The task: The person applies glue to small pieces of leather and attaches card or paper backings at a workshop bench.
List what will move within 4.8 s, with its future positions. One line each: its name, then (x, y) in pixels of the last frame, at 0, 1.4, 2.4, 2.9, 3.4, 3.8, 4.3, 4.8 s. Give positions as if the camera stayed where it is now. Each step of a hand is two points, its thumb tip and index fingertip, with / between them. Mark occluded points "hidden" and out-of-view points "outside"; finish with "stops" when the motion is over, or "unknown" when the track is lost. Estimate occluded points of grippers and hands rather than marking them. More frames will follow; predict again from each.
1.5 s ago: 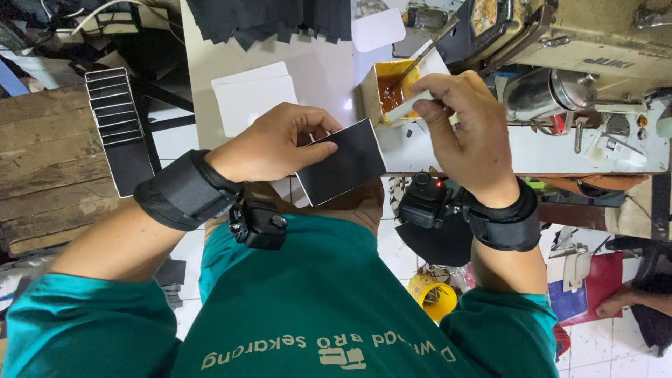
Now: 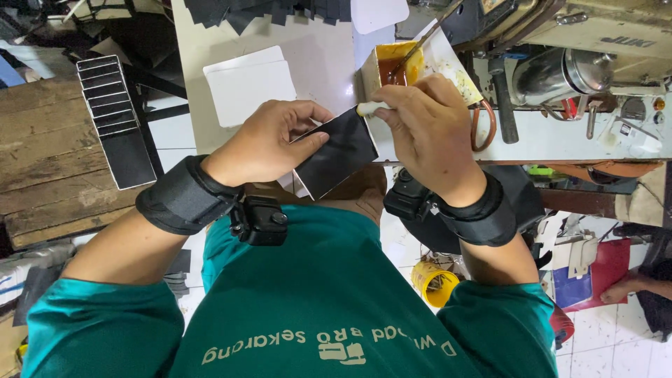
white glue applicator stick: (378, 107) (418, 119) (389, 127) (408, 118) (418, 80) (407, 80) (423, 87) (439, 83)
black leather piece with white card backing: (334, 154) (95, 173) (147, 175) (127, 173) stops
left hand: (323, 138)/(332, 127) (90, 179)/(87, 172) (138, 178)/(133, 178) (105, 162)/(97, 163) (270, 140)/(255, 93) (263, 124)/(262, 96) (255, 127)/(260, 97) (256, 125)/(265, 94)
right hand: (379, 109)/(377, 94) (442, 128)/(440, 124) (399, 125)/(404, 120) (424, 117)/(424, 110) (421, 79)/(421, 71) (406, 79)/(403, 73) (430, 76)/(430, 64) (446, 76)/(449, 66)

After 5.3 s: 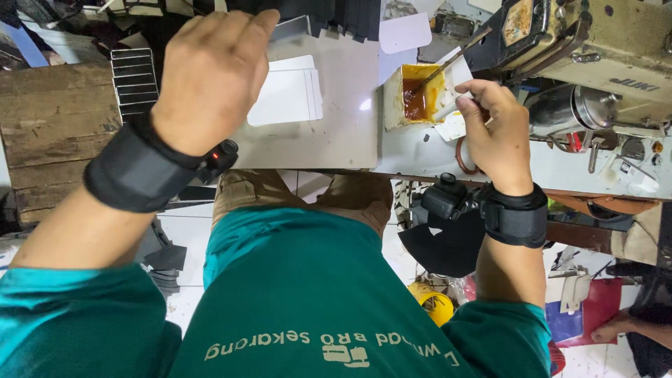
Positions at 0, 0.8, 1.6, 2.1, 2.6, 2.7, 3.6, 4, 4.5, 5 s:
white glue applicator stick: (452, 106) (404, 120) (401, 162) (382, 127) (389, 165) (397, 164) (380, 144) (377, 144) (401, 134) (450, 103)
black leather piece with white card backing: (275, 34) (350, 167) (337, 150) (345, 169) (327, 149) (312, 144) (153, 176) (158, 174) (154, 163) (154, 163)
left hand: (255, 45)/(262, 15) (353, 148)/(359, 147) (334, 132)/(345, 127) (344, 152)/(355, 148) (322, 133)/(331, 130) (305, 130)/(314, 129) (145, 176)/(142, 172) (150, 171)/(148, 167) (128, 166)/(125, 164) (234, 135)/(243, 113)
right hand: (460, 100)/(462, 89) (408, 120)/(409, 102) (401, 162)/(398, 148) (381, 135)/(382, 121) (389, 171)/(386, 155) (397, 171)/(393, 155) (387, 140)/(388, 132) (386, 144)/(387, 136) (412, 132)/(413, 127) (466, 108)/(464, 103)

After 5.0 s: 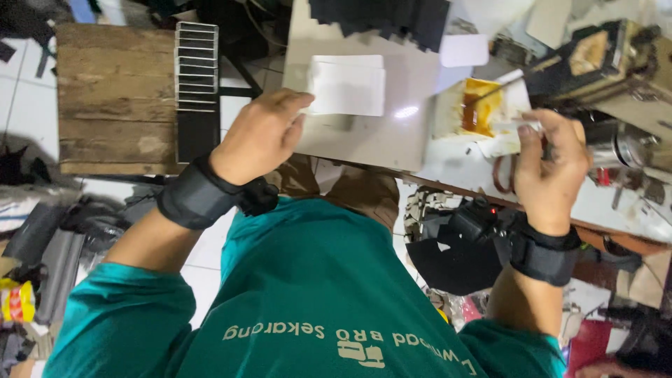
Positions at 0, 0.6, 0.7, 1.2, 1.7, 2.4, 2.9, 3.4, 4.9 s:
white glue applicator stick: (514, 125) (486, 104) (486, 104) (495, 111) (513, 127) (515, 129) (469, 128) (461, 144) (467, 147)
black leather piece with white card backing: (344, 89) (344, 89) (344, 89) (347, 87) (380, 24) (428, 153) (436, 162) (436, 149) (191, 151)
left hand: (294, 119)/(307, 99) (342, 119)/(346, 80) (343, 121)/(346, 82) (344, 114)/(345, 80) (321, 52)/(340, 29) (398, 138)/(408, 131) (408, 148)/(418, 144) (403, 138)/(418, 134) (180, 154)/(178, 147)
right hand: (530, 132)/(529, 127) (491, 102)/(492, 95) (487, 102)/(486, 97) (503, 104)/(506, 95) (524, 119)/(526, 108) (526, 130)/(527, 115) (468, 130)/(476, 111) (462, 147)/(466, 133) (487, 158)/(487, 146)

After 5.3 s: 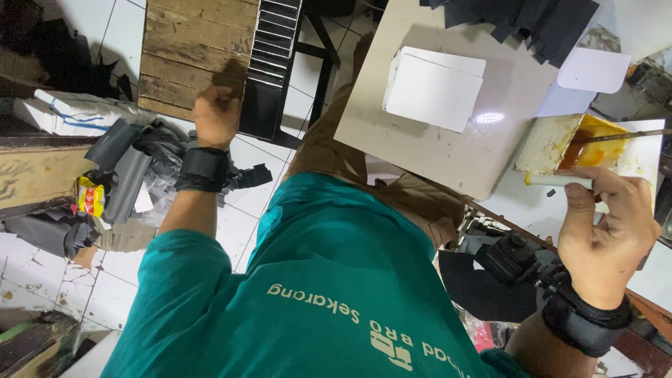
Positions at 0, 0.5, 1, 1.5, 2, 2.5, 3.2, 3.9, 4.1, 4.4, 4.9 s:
white glue applicator stick: (556, 180) (622, 160) (596, 141) (609, 152) (630, 161) (624, 167) stops
black leather piece with white card backing: (433, 92) (433, 92) (433, 92) (433, 92) (433, 92) (433, 92) (441, 70) (440, 75) (440, 75) (440, 75) (443, 69)
left hand: (237, 100)/(231, 92) (400, 93)/(402, 54) (423, 116)/(438, 69) (430, 108)/(441, 68) (427, 102)/(444, 70) (414, 93)/(442, 66) (420, 99)/(443, 75) (427, 111)/(454, 55) (427, 108)/(455, 52) (428, 114)/(424, 81) (425, 97)/(439, 82)
right hand: (574, 190)/(585, 188) (637, 173)/(645, 162) (600, 139)/(604, 133) (627, 146)/(631, 135) (651, 160)/(658, 150) (641, 167)/(649, 157) (644, 167)/(654, 158) (644, 169)/(653, 159) (642, 168)/(654, 159) (641, 167)/(651, 158) (639, 169)/(648, 160)

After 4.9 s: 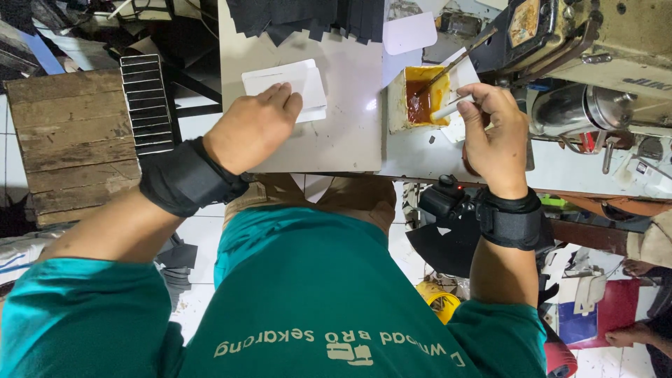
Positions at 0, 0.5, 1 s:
white glue applicator stick: (453, 107) (451, 107) (469, 100)
black leather piece with white card backing: (284, 90) (284, 84) (297, 69)
left hand: (281, 118)/(285, 102) (285, 114)/(290, 96) (281, 81)/(302, 47)
right hand: (460, 102)/(464, 92) (458, 103)/(463, 93) (478, 96)/(483, 86)

